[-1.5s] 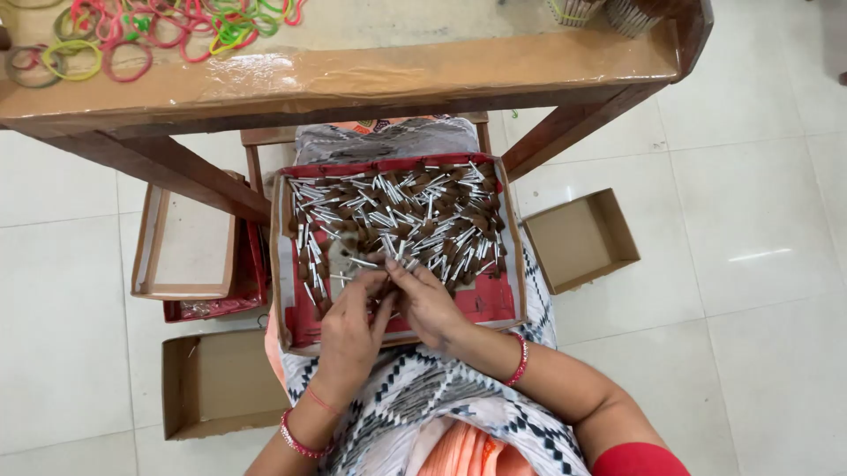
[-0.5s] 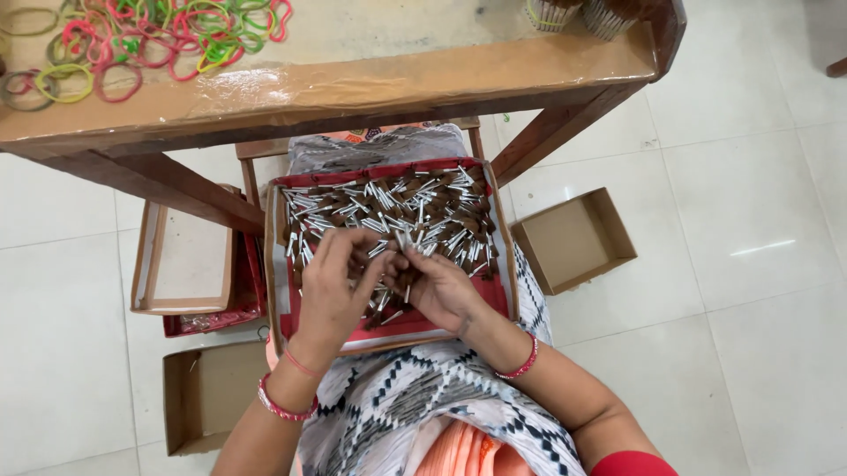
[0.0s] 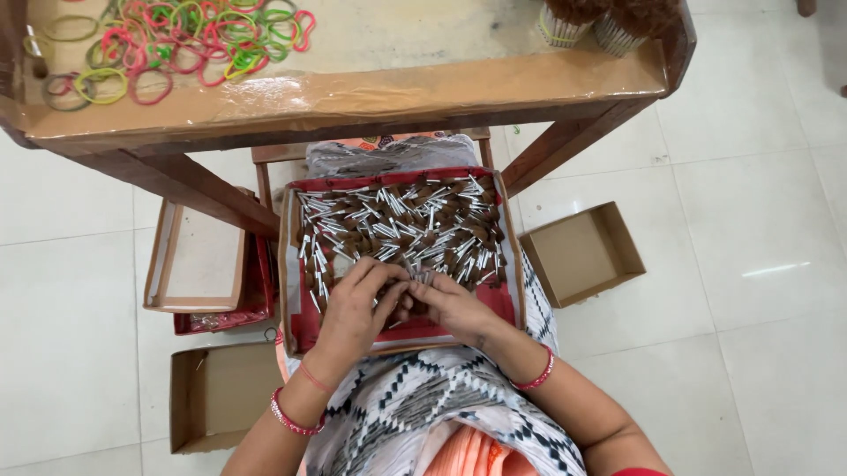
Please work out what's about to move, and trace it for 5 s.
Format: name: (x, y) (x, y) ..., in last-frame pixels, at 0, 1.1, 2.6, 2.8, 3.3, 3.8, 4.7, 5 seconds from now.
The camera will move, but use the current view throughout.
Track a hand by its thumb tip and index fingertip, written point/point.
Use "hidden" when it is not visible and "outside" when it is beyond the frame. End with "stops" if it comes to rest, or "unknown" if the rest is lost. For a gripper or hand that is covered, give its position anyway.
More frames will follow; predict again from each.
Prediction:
bunch of brown-bristled brush heads: (421, 286) (414, 292) (432, 270) (433, 273) (417, 281) stops
left hand: (398, 283)/(396, 271) (387, 289)/(392, 263) (396, 272)/(388, 262) (426, 286)/(417, 271) (378, 262)/(379, 247) (319, 239)/(340, 224) (356, 256)/(360, 227) (394, 318)/(409, 299)
right hand: (412, 286)/(398, 291) (415, 271)/(392, 283) (438, 252)/(424, 251) (434, 252)/(426, 251) (411, 281)/(397, 284) (409, 283)/(399, 290) (407, 285)/(395, 287) (408, 275)/(400, 281)

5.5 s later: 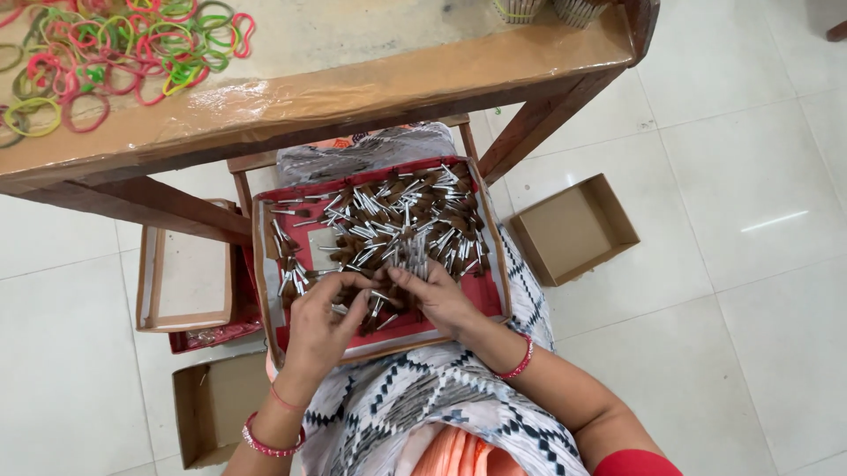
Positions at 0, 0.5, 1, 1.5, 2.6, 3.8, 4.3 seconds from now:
bunch of brown-bristled brush heads: (409, 268) (400, 291) (404, 315) (413, 291) (419, 280) (412, 286) (415, 288)
left hand: (364, 292)/(362, 280) (406, 329)/(405, 256) (417, 336)/(426, 277) (352, 247)/(338, 232) (392, 307)/(387, 278) (388, 279)/(385, 270) (301, 241)/(292, 237)
right hand: (400, 268)/(388, 269) (389, 295)/(381, 297) (396, 293)/(384, 282) (395, 289)/(400, 301) (408, 275)/(398, 275) (407, 278)/(393, 277) (403, 290)/(398, 287)

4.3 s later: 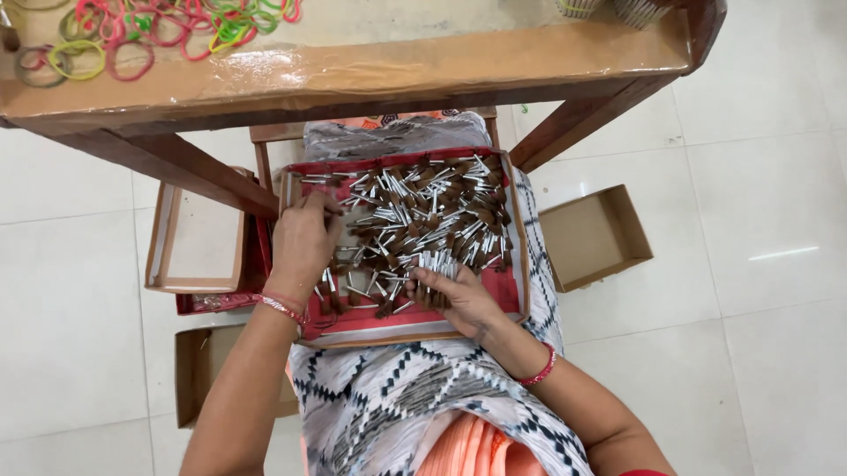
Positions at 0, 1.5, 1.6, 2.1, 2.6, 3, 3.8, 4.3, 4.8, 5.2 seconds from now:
left hand: (324, 215)/(315, 209) (408, 288)/(402, 280) (398, 283)/(392, 277) (383, 273)/(381, 265) (427, 319)/(443, 262) (350, 234)/(334, 218) (368, 273)/(388, 249) (411, 309)/(432, 287) (408, 277)/(404, 257) (406, 289)/(414, 252)
right hand: (422, 275)/(416, 272) (425, 265)/(421, 257) (428, 262)/(422, 253) (426, 267)/(417, 265) (422, 290)/(410, 269) (415, 280)/(407, 283) (427, 269)/(422, 263) (431, 264)/(421, 265) (425, 266)/(424, 256) (429, 261)/(427, 250)

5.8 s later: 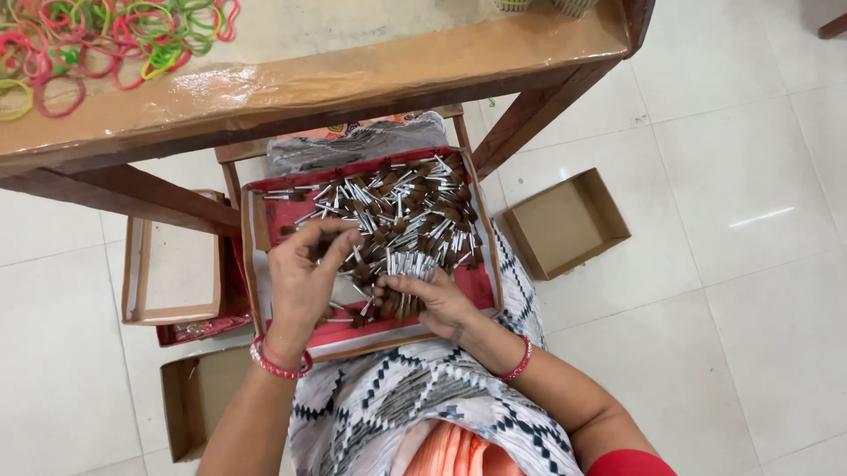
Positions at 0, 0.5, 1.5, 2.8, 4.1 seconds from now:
bunch of brown-bristled brush heads: (406, 278) (402, 279) (406, 278) (425, 268) (412, 286)
left hand: (350, 234)/(354, 223) (398, 322)/(398, 239) (307, 260)/(293, 240) (358, 267)/(352, 255) (391, 290)/(408, 268)
right hand: (391, 280)/(381, 274) (390, 288)/(384, 264) (390, 280)/(384, 279) (413, 269)/(408, 260) (390, 295)/(383, 276)

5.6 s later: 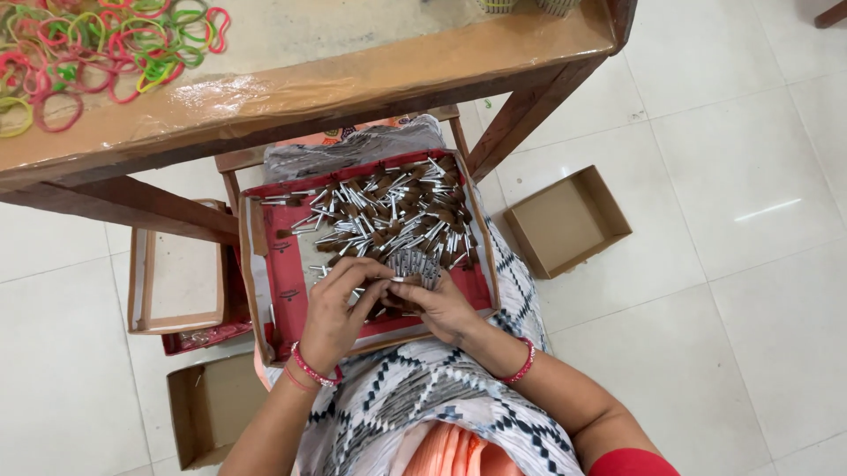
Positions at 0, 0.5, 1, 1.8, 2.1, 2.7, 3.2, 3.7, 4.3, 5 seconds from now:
bunch of brown-bristled brush heads: (412, 275) (407, 281) (415, 304) (411, 274) (421, 275) (424, 270) (419, 274) (422, 272) (415, 286) (416, 294)
left hand: (381, 284)/(385, 272) (385, 286)/(384, 257) (414, 341)/(422, 273) (380, 284)/(372, 273) (394, 294)/(381, 284) (366, 293)/(366, 283) (381, 302)/(383, 284) (397, 305)/(401, 289) (382, 282)/(382, 259) (418, 333)/(427, 263)
right hand: (399, 287)/(392, 278) (392, 296)/(384, 285) (401, 311)/(389, 293) (394, 281)/(394, 267) (401, 281)/(402, 263) (406, 272)/(405, 258) (402, 277)/(397, 263) (406, 275)/(400, 269) (395, 296)/(390, 286) (402, 297)/(394, 270)

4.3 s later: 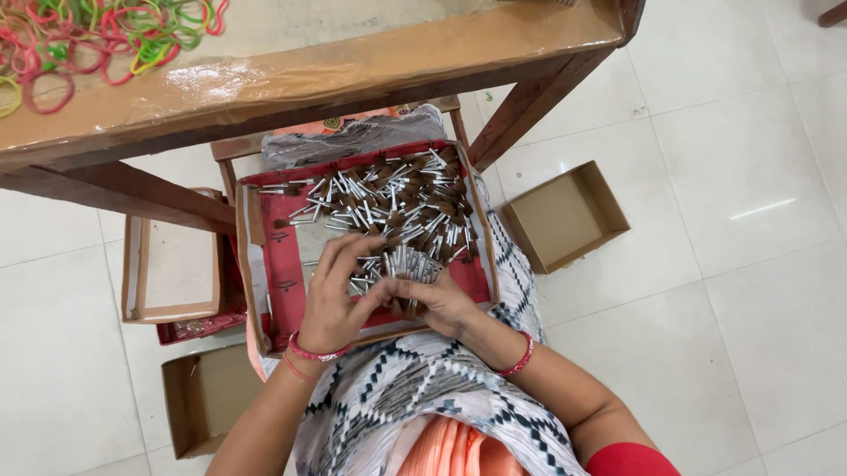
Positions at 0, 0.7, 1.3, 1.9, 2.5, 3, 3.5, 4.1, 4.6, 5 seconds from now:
bunch of brown-bristled brush heads: (413, 275) (414, 284) (414, 292) (413, 268) (417, 262) (416, 265) (425, 257) (426, 260) (414, 264) (405, 273)
left hand: (380, 271)/(380, 248) (415, 322)/(426, 253) (414, 315)/(429, 262) (351, 262)/(350, 244) (324, 217)/(318, 205) (384, 280)/(384, 258) (393, 286)/(380, 264) (380, 271)/(381, 258) (356, 287)/(360, 274) (288, 201)/(290, 185)
right hand: (392, 285)/(388, 276) (400, 286)/(392, 259) (397, 295)/(388, 274) (396, 272)/(393, 259) (400, 268)/(397, 260) (399, 269)/(398, 256) (410, 257)/(405, 248) (406, 261)/(405, 249) (401, 266)/(398, 254) (391, 285)/(389, 267)

